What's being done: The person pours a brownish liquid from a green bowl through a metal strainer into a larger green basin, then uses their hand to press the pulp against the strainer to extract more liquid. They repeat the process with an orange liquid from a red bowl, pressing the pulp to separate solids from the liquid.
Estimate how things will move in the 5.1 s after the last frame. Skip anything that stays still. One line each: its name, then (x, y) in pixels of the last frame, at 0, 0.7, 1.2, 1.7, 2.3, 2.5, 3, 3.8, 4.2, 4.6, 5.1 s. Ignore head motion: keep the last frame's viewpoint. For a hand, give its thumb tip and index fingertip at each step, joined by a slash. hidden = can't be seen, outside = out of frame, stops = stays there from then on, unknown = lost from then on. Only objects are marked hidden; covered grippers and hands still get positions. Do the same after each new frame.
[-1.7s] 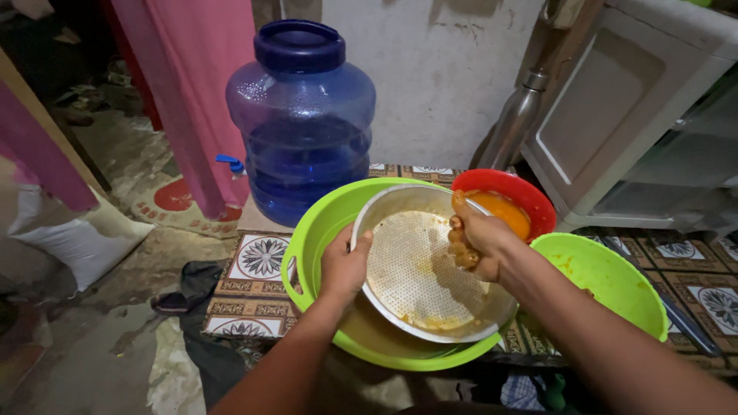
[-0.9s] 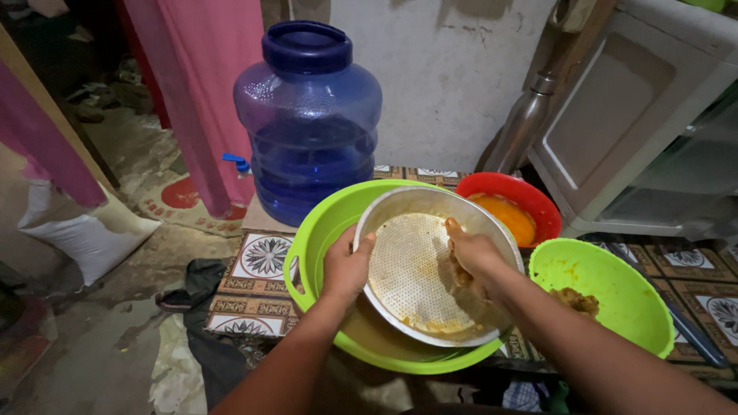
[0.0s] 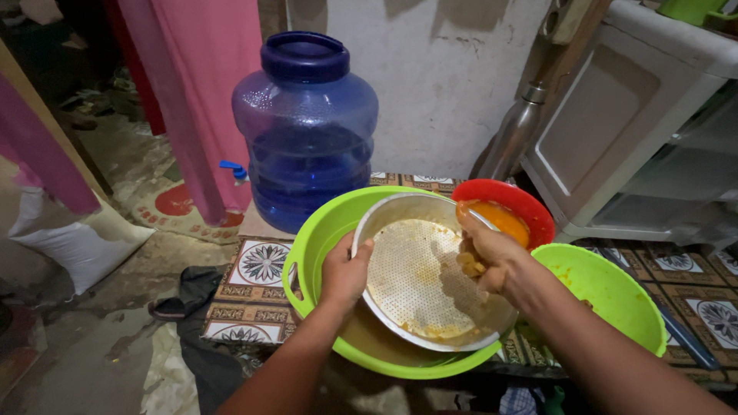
lump of brown pulp: (472, 258) (462, 259) (458, 241) (414, 233) (443, 244) (426, 290) (468, 271) (407, 299) (429, 321) (457, 328) (479, 274)
right hand: (459, 210)/(467, 236) (463, 213)/(459, 236) (447, 250)/(455, 245) (407, 237)/(406, 232) (437, 251)/(437, 249) (418, 290)/(412, 289) (478, 273)/(460, 270) (405, 298)/(395, 294) (422, 332)/(422, 331) (450, 326)/(450, 326) (469, 242)/(463, 267)

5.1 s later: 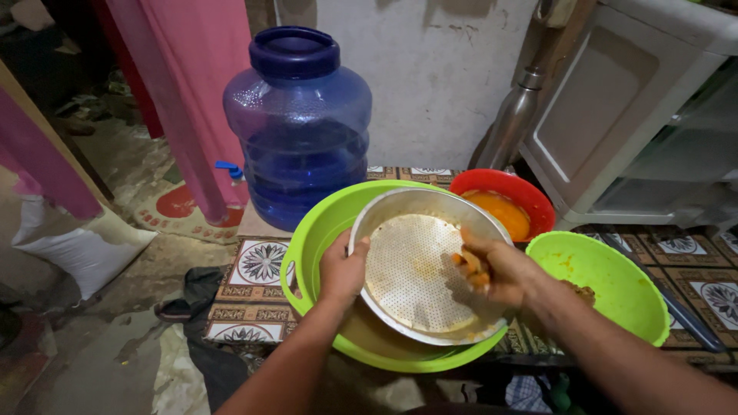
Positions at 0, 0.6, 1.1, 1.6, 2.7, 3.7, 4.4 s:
small green bowl: (598, 288) (598, 288) (598, 288) (598, 288) (602, 290) (681, 289) (681, 289)
red bowl: (503, 206) (503, 206) (503, 206) (503, 206) (503, 206) (505, 209) (526, 238)
lump of brown pulp: (474, 267) (462, 266) (465, 267) (468, 281) (565, 303) (660, 307) (660, 307)
right hand: (464, 235)/(458, 261) (457, 211)/(456, 245) (461, 225)/(460, 248) (447, 246)/(454, 268) (550, 317)/(555, 297) (533, 236)/(525, 244) (544, 276)/(547, 279)

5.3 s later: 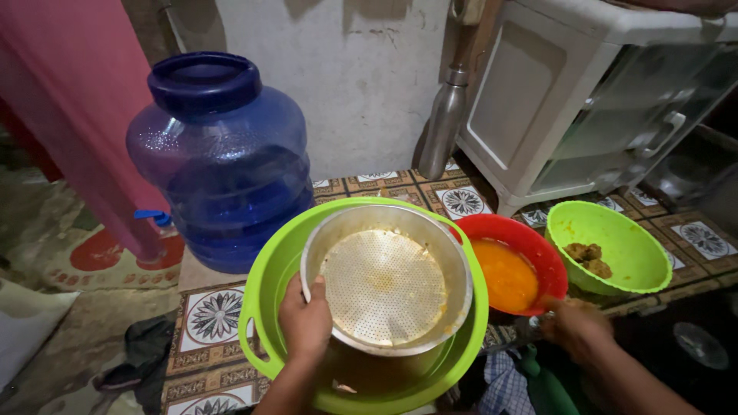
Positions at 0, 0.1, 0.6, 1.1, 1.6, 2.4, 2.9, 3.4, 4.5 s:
round metal strainer: (386, 279) (387, 280) (385, 289) (390, 281) (478, 246) (614, 227) (637, 228) stops
left hand: (319, 279)/(311, 268) (318, 279)/(312, 269) (315, 286)/(307, 283) (316, 279)/(311, 270) (401, 231)/(396, 224) (545, 241)/(527, 229) (581, 238)/(570, 226) outside outside
right hand: (547, 308)/(553, 312) (567, 293)/(584, 296) (427, 333)/(425, 327) (439, 342)/(441, 325) (561, 254)/(579, 240) (677, 258)/(673, 251) outside outside outside

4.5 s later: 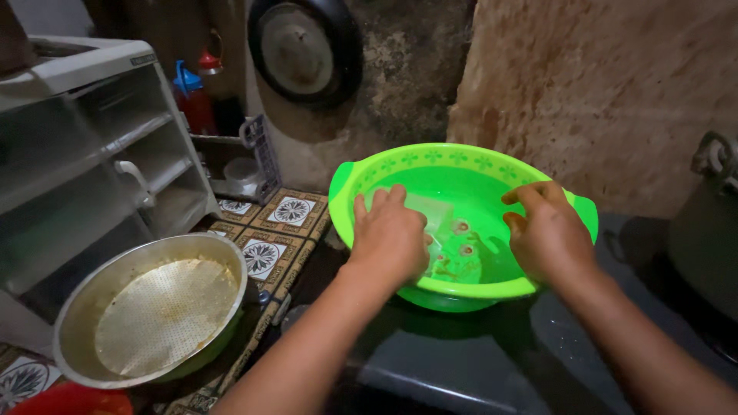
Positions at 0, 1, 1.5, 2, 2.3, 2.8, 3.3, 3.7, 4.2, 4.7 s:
clear plastic measuring cup: (429, 221) (445, 226) (297, 196) outside outside outside outside outside outside (20, 357)
left hand: (426, 243)/(419, 234) (419, 193)/(412, 213) (229, 188)/(232, 212) outside outside outside outside outside outside outside
right hand: (508, 218)/(509, 201) (550, 191)/(542, 171) (408, 166)/(404, 145) (127, 319)/(115, 300) outside outside outside outside outside (230, 243)/(233, 224)

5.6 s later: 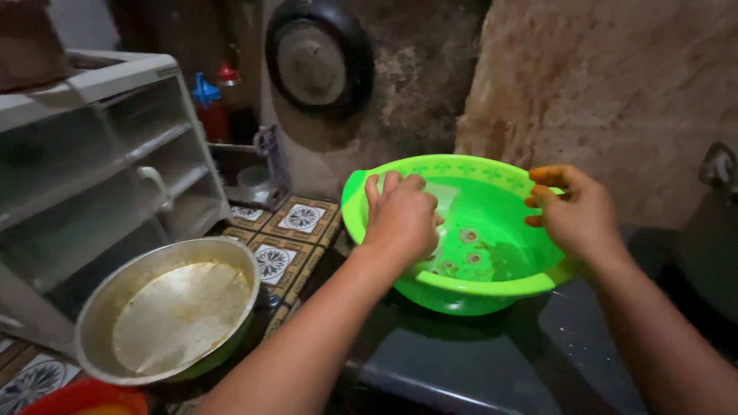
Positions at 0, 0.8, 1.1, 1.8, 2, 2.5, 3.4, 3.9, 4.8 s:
clear plastic measuring cup: (434, 211) (463, 205) (368, 186) outside outside outside outside (87, 262) (396, 222)
left hand: (436, 221)/(429, 215) (430, 186)/(427, 200) (337, 166)/(341, 185) outside outside outside outside (211, 211)/(237, 207) (387, 242)/(382, 239)
right hand: (536, 191)/(532, 178) (548, 174)/(546, 161) (477, 159)/(475, 146) (157, 310)/(150, 294) (107, 355)/(106, 337) (82, 385)/(81, 367) (123, 353)/(122, 338) (381, 156)/(384, 129) (471, 140)/(471, 127)

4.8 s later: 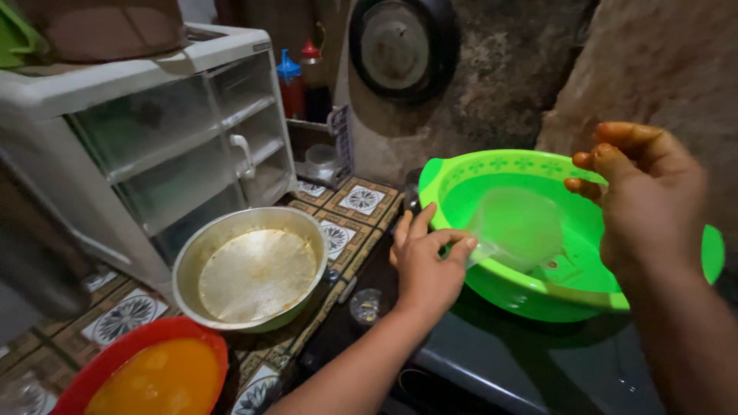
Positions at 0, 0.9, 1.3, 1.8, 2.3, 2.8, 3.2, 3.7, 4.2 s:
round metal strainer: (250, 267) (230, 269) outside outside outside outside outside outside outside
clear plastic measuring cup: (515, 229) (512, 269) hidden hidden hidden hidden hidden hidden hidden
left hand: (473, 244)/(466, 239) (226, 328)/(218, 312) outside outside outside outside outside outside outside
right hand: (600, 148)/(602, 133) (380, 214)/(376, 197) (234, 324)/(236, 318) outside outside outside outside outside/(181, 405) outside

